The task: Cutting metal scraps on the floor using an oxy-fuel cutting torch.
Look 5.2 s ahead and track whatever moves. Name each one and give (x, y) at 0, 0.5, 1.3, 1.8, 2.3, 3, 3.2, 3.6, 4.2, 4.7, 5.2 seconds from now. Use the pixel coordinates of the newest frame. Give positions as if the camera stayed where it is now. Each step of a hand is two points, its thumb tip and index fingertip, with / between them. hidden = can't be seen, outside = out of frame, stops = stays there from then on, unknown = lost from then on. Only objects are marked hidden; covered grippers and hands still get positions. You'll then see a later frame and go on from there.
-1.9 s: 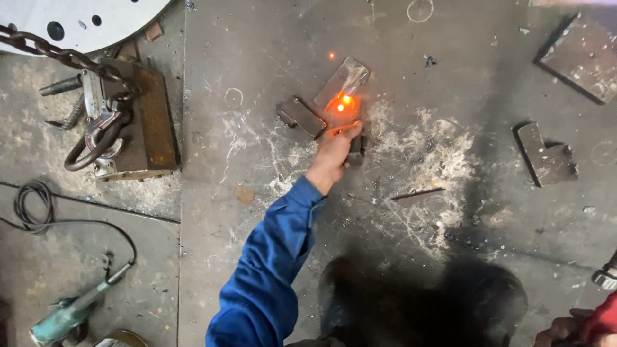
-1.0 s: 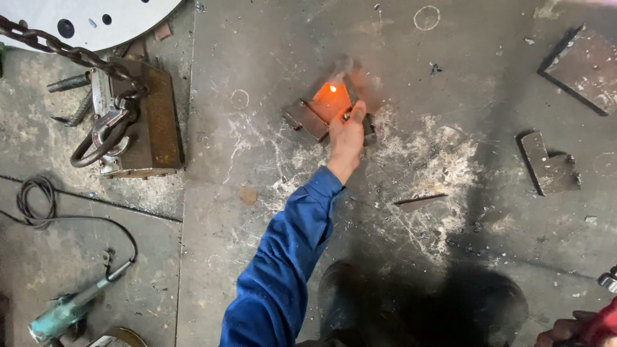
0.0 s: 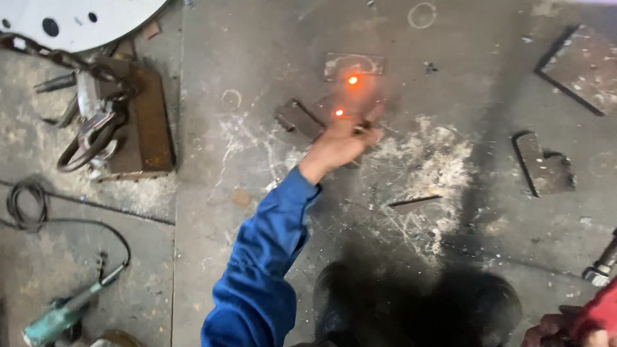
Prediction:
oxy-fuel cutting torch with red handle: (602, 307) (590, 279) (474, 232) (470, 249) stops
small narrow steel scrap strip: (367, 120) (344, 107) hidden hidden hidden hidden hidden hidden hidden hidden hidden
left hand: (374, 130)/(368, 120) (345, 124)/(334, 129) (437, 251)/(424, 215) (490, 233)/(471, 208) (491, 224)/(476, 209) stops
right hand: outside/(590, 321) (575, 317)/(552, 306) (476, 262)/(463, 272) (469, 265)/(458, 269) (468, 267)/(457, 274) (469, 269)/(456, 277) (467, 269)/(455, 277) (467, 270)/(454, 279) (466, 270)/(453, 275) stops

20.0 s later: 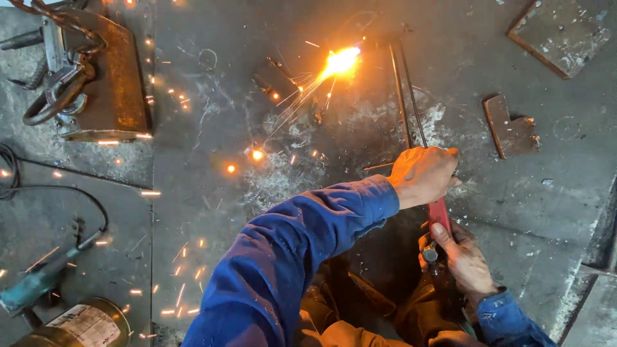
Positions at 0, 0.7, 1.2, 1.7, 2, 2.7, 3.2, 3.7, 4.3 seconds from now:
oxy-fuel cutting torch with red handle: (438, 206) (437, 205) (437, 206) (448, 207) (447, 208) (445, 207) (481, 226) (550, 333) outside
left hand: (459, 183)/(447, 166) (460, 183)/(446, 166) (461, 185)/(447, 166) (475, 187)/(463, 167) (477, 187)/(464, 166) (472, 186)/(459, 166) (520, 201)/(516, 180) outside outside
right hand: (435, 226)/(424, 228) (435, 224)/(425, 225) (436, 226)/(426, 226) (444, 227)/(434, 227) (445, 227)/(435, 226) (442, 226)/(433, 225) (472, 240)/(460, 237) (532, 325)/(525, 315) outside/(502, 339)

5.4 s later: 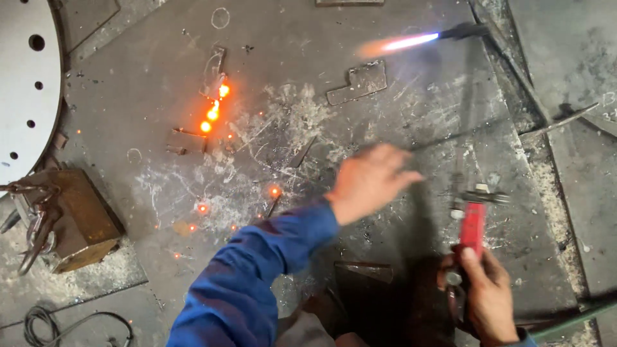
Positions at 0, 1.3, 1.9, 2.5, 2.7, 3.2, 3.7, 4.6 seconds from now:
oxy-fuel cutting torch with red handle: (473, 220) (434, 232) stops
left hand: (418, 178)/(404, 155) (460, 210)/(449, 193) (458, 207)/(446, 193) (449, 202)/(442, 194) (445, 201)/(442, 193) stops
right hand: (470, 250)/(458, 250) (432, 245)/(423, 246) (431, 243)/(422, 246) (431, 244)/(421, 246) (431, 244)/(421, 246) (430, 245)/(421, 246) (431, 245)/(421, 247) (429, 245)/(420, 252)

